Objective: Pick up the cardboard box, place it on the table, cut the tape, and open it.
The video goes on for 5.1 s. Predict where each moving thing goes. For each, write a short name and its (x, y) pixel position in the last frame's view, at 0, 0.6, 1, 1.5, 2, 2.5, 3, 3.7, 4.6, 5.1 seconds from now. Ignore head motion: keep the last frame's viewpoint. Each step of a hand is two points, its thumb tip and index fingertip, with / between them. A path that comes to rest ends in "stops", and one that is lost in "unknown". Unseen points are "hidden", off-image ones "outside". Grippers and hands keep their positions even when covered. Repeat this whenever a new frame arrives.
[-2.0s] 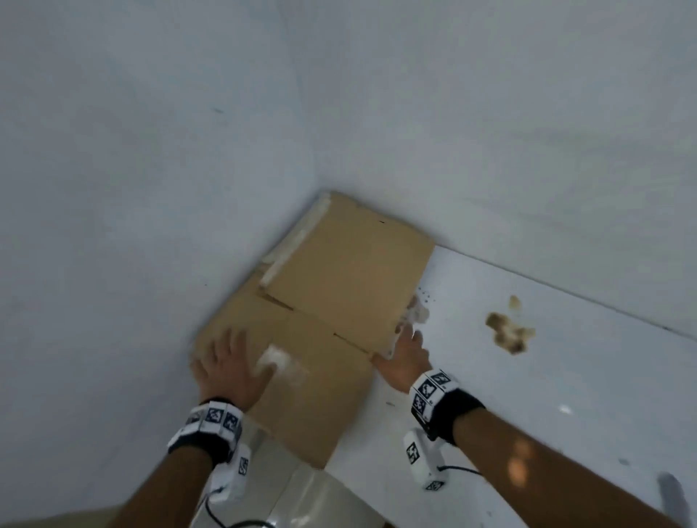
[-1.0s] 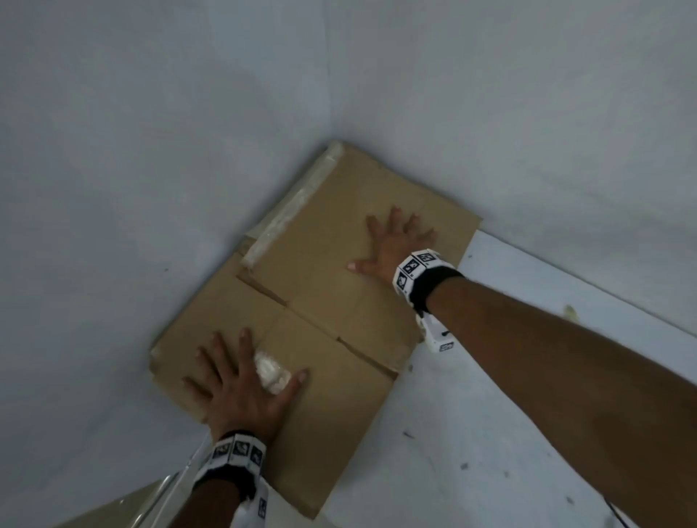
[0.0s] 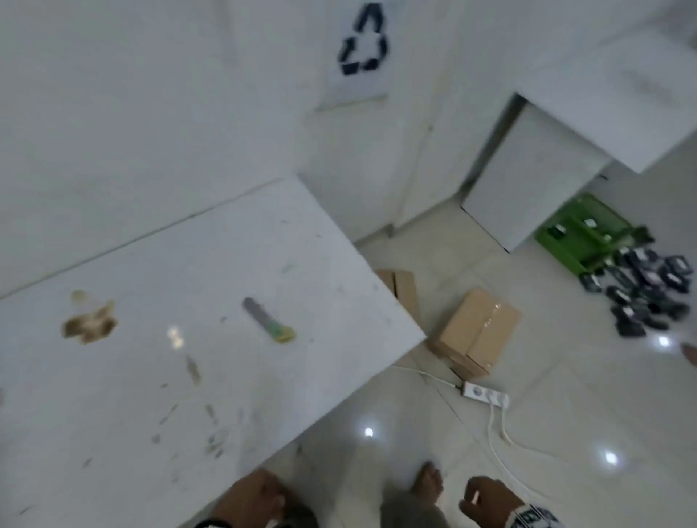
cardboard box marked PICO: (479, 330) (479, 330) (479, 330) (489, 313) (543, 219) (383, 284) (164, 392) (134, 402) (184, 344) (187, 344)
utility knife with yellow-green end: (268, 320) (268, 320) (268, 320) (268, 320) (268, 320) hidden hidden (237, 312) (103, 369) (110, 370)
left hand: (302, 478)/(298, 462) (471, 400)/(460, 397) (465, 342)/(458, 339) (487, 335)/(460, 314) (554, 266)/(514, 221) (400, 351)/(310, 329) (52, 520)/(76, 524) (31, 481)/(16, 505) (125, 385)/(66, 368) (115, 384)/(64, 370)
right hand: (456, 505)/(473, 510) (565, 427)/(573, 426) (512, 360)/(521, 359) (504, 336)/(511, 331) (624, 213)/(616, 189) (493, 240)/(464, 218) (309, 339)/(314, 331) (237, 318)/(239, 317) (85, 372)/(110, 355) (96, 366)/(115, 350)

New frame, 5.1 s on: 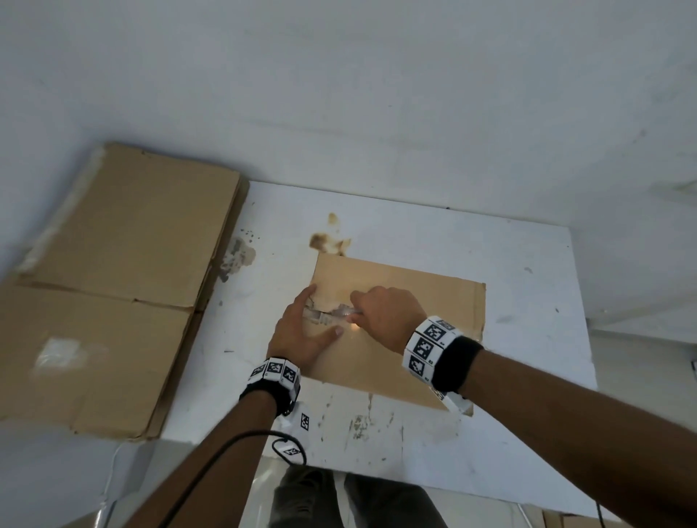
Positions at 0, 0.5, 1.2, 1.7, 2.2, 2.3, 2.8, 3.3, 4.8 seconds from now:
cardboard box marked PICO: (394, 329) (393, 330) (393, 330) (391, 329) (395, 328) (397, 330) (400, 326) (411, 319) (409, 319)
utility knife with yellow-green end: (344, 312) (482, 335) (499, 355) (511, 362) (509, 354) (508, 357) (503, 355) (512, 339) (516, 334)
left hand: (342, 328)/(314, 284) (340, 327)/(313, 287) (461, 358)/(437, 340) (448, 344)/(446, 307) (452, 331)/(445, 304) (453, 333)/(445, 305) (455, 328)/(448, 302) (452, 301)/(444, 278) (436, 299)/(432, 270)
right hand: (349, 310)/(362, 303) (478, 333)/(501, 337) (522, 361)/(514, 358) (540, 372)/(529, 366) (535, 360)/(523, 355) (538, 366)/(527, 361) (530, 367)/(519, 359) (544, 344)/(529, 343) (537, 322)/(524, 312)

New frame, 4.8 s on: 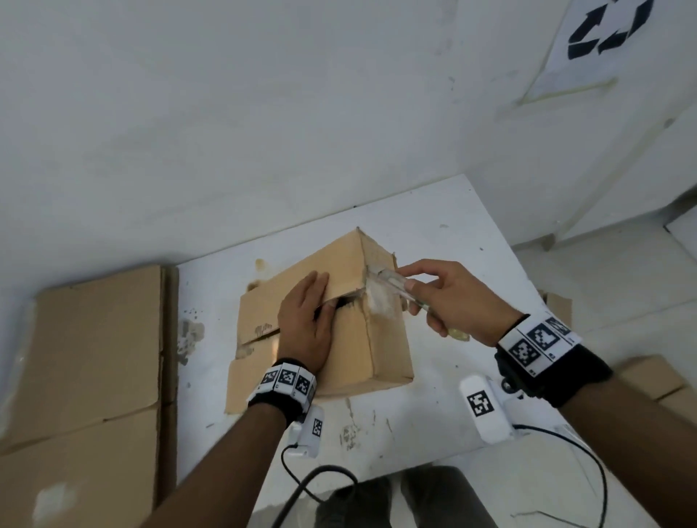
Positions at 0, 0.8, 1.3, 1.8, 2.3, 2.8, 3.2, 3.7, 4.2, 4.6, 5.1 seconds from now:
cardboard box marked PICO: (321, 327) (333, 341) (332, 338) (334, 338) (333, 336) (336, 339) (329, 345) (314, 388) (309, 385) (293, 373) (249, 378)
utility knife with yellow-green end: (412, 296) (444, 331) (413, 369) (437, 323) (410, 362) (392, 273) (305, 269) (348, 311) (302, 310) (332, 281) (336, 322)
left hand: (333, 299)/(326, 275) (379, 326)/(374, 304) (379, 323)/(373, 301) (379, 323)/(373, 302) (379, 318)/(373, 299) (311, 346)/(288, 333) (304, 345)/(254, 359) (308, 360)/(240, 334) (302, 369)/(251, 342) (299, 349)/(255, 301) (264, 359)/(259, 327)
right hand: (410, 281)/(398, 277) (451, 331)/(449, 335) (424, 368)/(422, 369) (442, 322)/(442, 333) (417, 361)/(423, 366) (391, 282)/(389, 270) (325, 275)/(323, 271) (343, 322)/(347, 317) (306, 307)/(315, 302) (341, 277)/(353, 275) (336, 321)/(337, 330)

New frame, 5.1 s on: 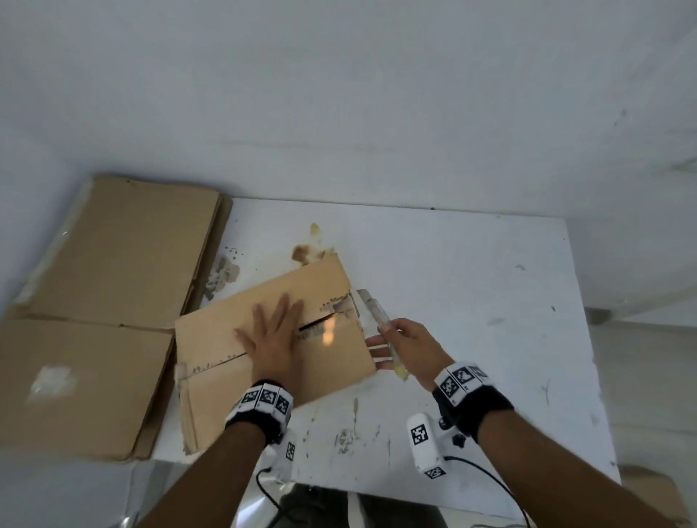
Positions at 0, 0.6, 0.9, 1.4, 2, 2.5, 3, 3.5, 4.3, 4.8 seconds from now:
cardboard box marked PICO: (272, 346) (271, 348) (270, 349) (272, 351) (267, 351) (264, 348) (265, 334) (283, 367) (336, 297) (271, 307)
utility knife with yellow-green end: (382, 330) (374, 307) (374, 312) (391, 316) (393, 341) (386, 305) (418, 344) (426, 359) stops
left hand: (293, 333)/(298, 299) (312, 332)/(290, 304) (304, 322)/(287, 301) (311, 338)/(298, 309) (336, 344)/(307, 334) (335, 345)/(305, 336) (322, 325)/(315, 314) (289, 447)/(266, 374) (303, 298)/(291, 293) (260, 342)/(240, 285)
right hand: (381, 327)/(378, 336) (381, 312)/(384, 329) (380, 312)/(396, 335) (397, 317)/(412, 334) (393, 349)/(397, 341) (385, 316)/(391, 311) (417, 367)/(411, 329) (375, 361)/(367, 359) (383, 318)/(389, 320) (255, 330)/(269, 277)

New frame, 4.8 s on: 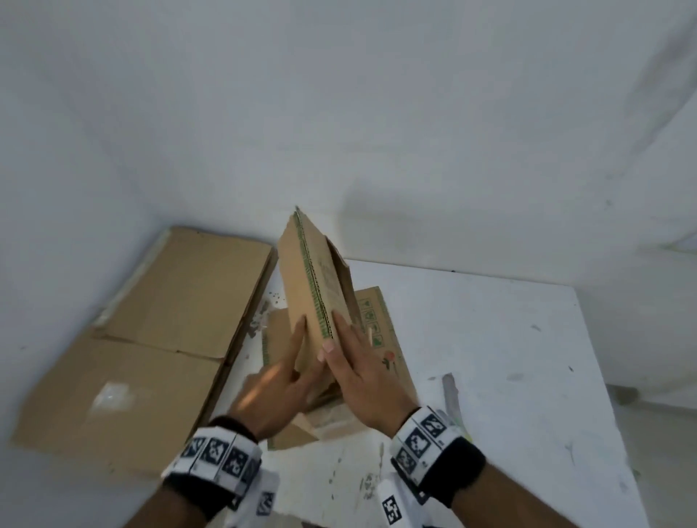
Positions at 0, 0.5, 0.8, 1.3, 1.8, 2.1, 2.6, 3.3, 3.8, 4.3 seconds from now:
cardboard box marked PICO: (332, 327) (318, 334) (317, 337) (325, 342) (335, 342) (286, 316) (308, 337) (341, 385) (340, 381) (343, 373)
left hand: (325, 351)/(306, 310) (361, 405)/(312, 342) (365, 428)/(311, 339) (313, 363)/(302, 333) (267, 315)/(262, 306) (205, 300)/(221, 302) (276, 358)/(256, 344) (293, 362)/(278, 342) (333, 333)/(339, 284) (325, 384)/(308, 357)
right hand: (324, 340)/(330, 305) (331, 377)/(347, 322) (312, 398)/(354, 318) (357, 394)/(373, 319) (370, 397)/(387, 318) (293, 356)/(324, 295) (383, 331)/(404, 328) (404, 355)/(421, 354) (381, 341)/(387, 293) (362, 392)/(376, 354)

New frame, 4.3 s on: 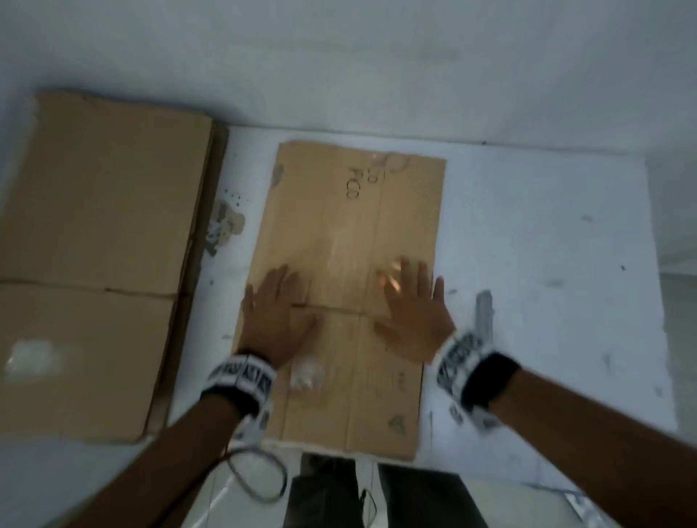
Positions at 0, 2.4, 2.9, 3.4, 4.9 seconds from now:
cardboard box marked PICO: (343, 299) hidden hidden hidden (63, 292)
narrow taped cardboard box: hidden (574, 356) (574, 356) (580, 357) outside
left hand: (321, 318)/(294, 280) outside outside (581, 374)/(564, 360) outside

